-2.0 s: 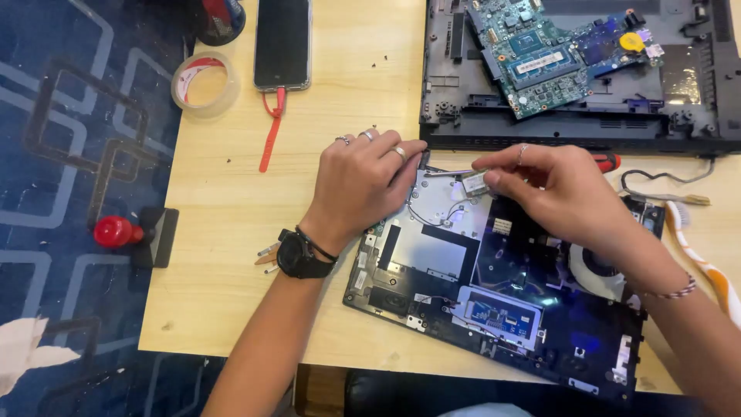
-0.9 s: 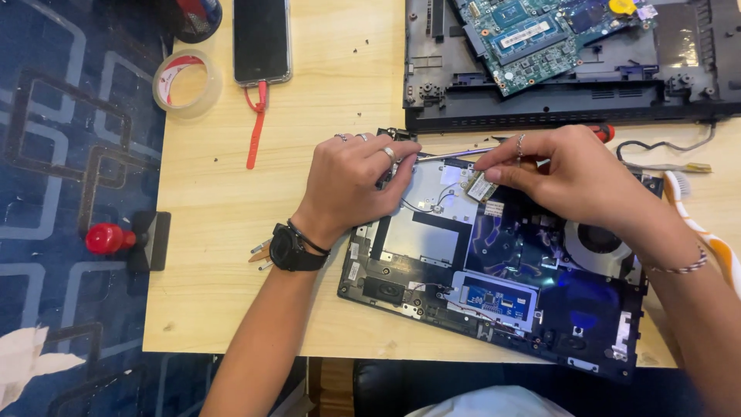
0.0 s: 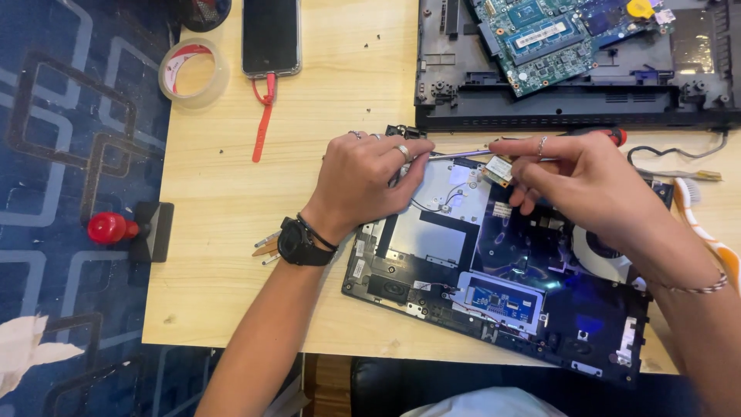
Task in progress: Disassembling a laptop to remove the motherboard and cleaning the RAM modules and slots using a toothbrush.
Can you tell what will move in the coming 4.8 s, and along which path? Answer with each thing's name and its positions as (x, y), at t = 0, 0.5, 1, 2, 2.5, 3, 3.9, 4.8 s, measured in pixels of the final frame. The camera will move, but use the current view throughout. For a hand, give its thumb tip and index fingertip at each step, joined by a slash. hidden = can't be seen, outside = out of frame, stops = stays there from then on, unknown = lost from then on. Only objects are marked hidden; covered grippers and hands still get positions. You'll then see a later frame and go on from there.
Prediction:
small Wi-Fi card with white label: (497, 171) (482, 177) (477, 184) (490, 187) (485, 192) (483, 185) (491, 179) (484, 182)
left hand: (423, 153)/(425, 154) (461, 190)/(454, 166) (436, 174)/(432, 163) (431, 167)/(425, 164) stops
right hand: (519, 167)/(489, 152) (488, 188)/(488, 168) (485, 194)/(485, 182) (499, 206)/(485, 175) (488, 207)/(485, 184) (485, 195)/(478, 179) (493, 189)/(488, 173) (489, 195)/(484, 177)

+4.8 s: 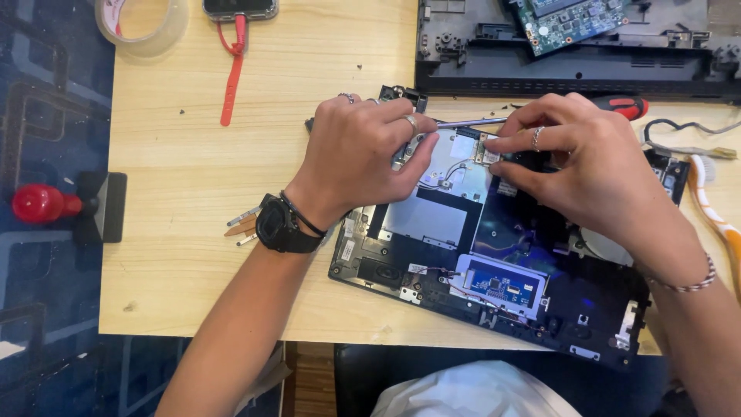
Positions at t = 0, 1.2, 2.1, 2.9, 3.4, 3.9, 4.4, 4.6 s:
small Wi-Fi card with white label: (490, 153) (479, 133) (475, 137) (489, 140) (486, 151) (472, 135) (492, 140) (496, 171)
left hand: (434, 134)/(425, 136) (471, 143)/(452, 157) (479, 153)/(467, 135) (470, 141)/(484, 146) (484, 166)/(488, 147) (459, 139)/(463, 134) (486, 156)/(475, 126) (462, 161)/(452, 148)
right hand: (494, 168)/(490, 147) (516, 127)/(497, 115) (501, 143)/(501, 152) (508, 135)/(511, 137) (509, 143)/(511, 140) (511, 137)/(504, 112) (507, 149)/(504, 116) (510, 174)/(493, 156)

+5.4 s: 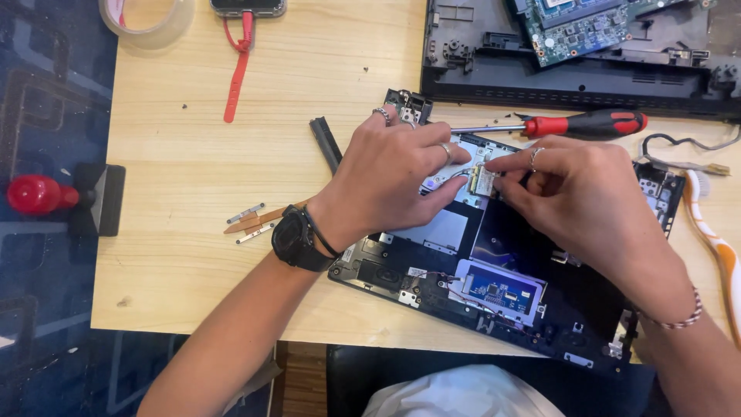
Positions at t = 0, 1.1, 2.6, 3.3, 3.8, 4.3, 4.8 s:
small Wi-Fi card with white label: (483, 181) (496, 191) (506, 164) (501, 167) (501, 160) (494, 163) (493, 161)
left hand: (468, 180)/(462, 157) (458, 164)/(442, 170) stops
right hand: (500, 181)/(489, 172) (498, 207)/(505, 183) (508, 184)/(513, 156) (501, 188)/(509, 160) (503, 178)/(510, 149) (495, 182)/(501, 150) (494, 181)/(500, 150)

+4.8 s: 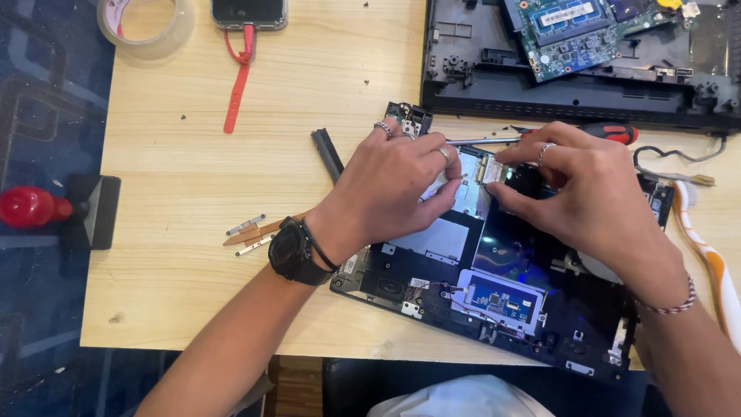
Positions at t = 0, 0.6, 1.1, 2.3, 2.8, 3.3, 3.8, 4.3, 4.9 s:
small Wi-Fi card with white label: (492, 171) (524, 146) (492, 181) (496, 165) (488, 181) (486, 197) (484, 190) (486, 192) (479, 195)
left hand: (457, 177)/(444, 179) (444, 177)/(437, 181) (442, 181)/(434, 187) (452, 176)/(443, 180) (449, 182)/(448, 180) (459, 195)/(466, 182) (458, 191)/(463, 182) stops
right hand: (494, 192)/(498, 161) (524, 162)/(533, 141) (491, 201)/(498, 171) (495, 178)/(500, 150) (488, 197)/(487, 170) (486, 212)/(496, 185) (505, 203)/(488, 180) (491, 211)/(493, 179) (492, 209)/(490, 186)

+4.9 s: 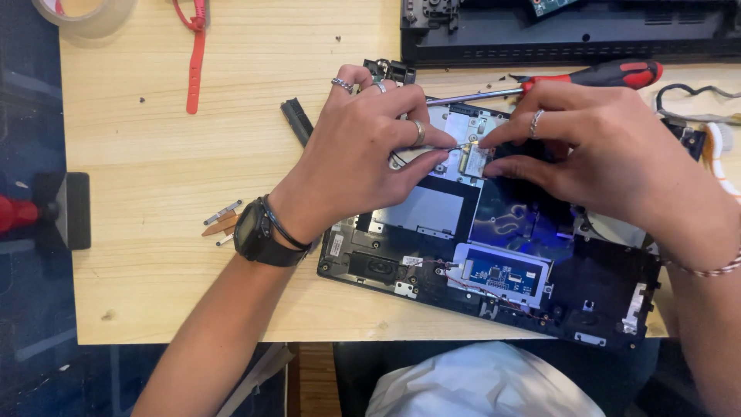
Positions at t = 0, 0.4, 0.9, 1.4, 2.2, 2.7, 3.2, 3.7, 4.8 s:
left hand: (449, 154)/(452, 146) (448, 154)/(453, 146) (453, 153)/(453, 146) (452, 154)/(454, 145) (457, 153)/(453, 146) (457, 150)/(447, 149) (447, 149)/(441, 146) (447, 150)/(442, 152) (470, 149)/(461, 159)
right hand: (489, 175)/(485, 148) (486, 172)/(482, 150) (488, 175)/(493, 153) (490, 172)/(483, 151) (511, 146)/(498, 142) (483, 181)/(483, 152) (507, 180)/(495, 142) (493, 174)/(468, 140) (483, 170)/(478, 133)

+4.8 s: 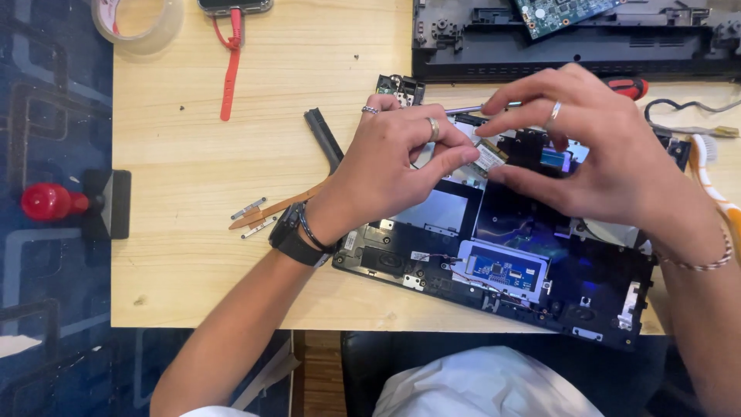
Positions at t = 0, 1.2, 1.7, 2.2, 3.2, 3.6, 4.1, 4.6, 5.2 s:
small Wi-Fi card with white label: (487, 156) (485, 164) (475, 164) (472, 165) (475, 164) stops
left hand: (475, 153)/(467, 162) (453, 122)/(467, 120) (454, 125)/(465, 126) (455, 126)/(464, 128) (456, 125)/(464, 125) (457, 124)/(466, 126) (454, 123)/(462, 123) (454, 119)/(461, 122) (352, 33)/(370, 33)
right hand: (487, 172)/(482, 139) (486, 204)/(497, 149) (483, 188)/(486, 154) (485, 172)/(479, 157) (517, 163)/(485, 167) (507, 155)/(471, 158) (499, 169)/(475, 164) (498, 166)/(471, 153) (489, 186)/(466, 157)

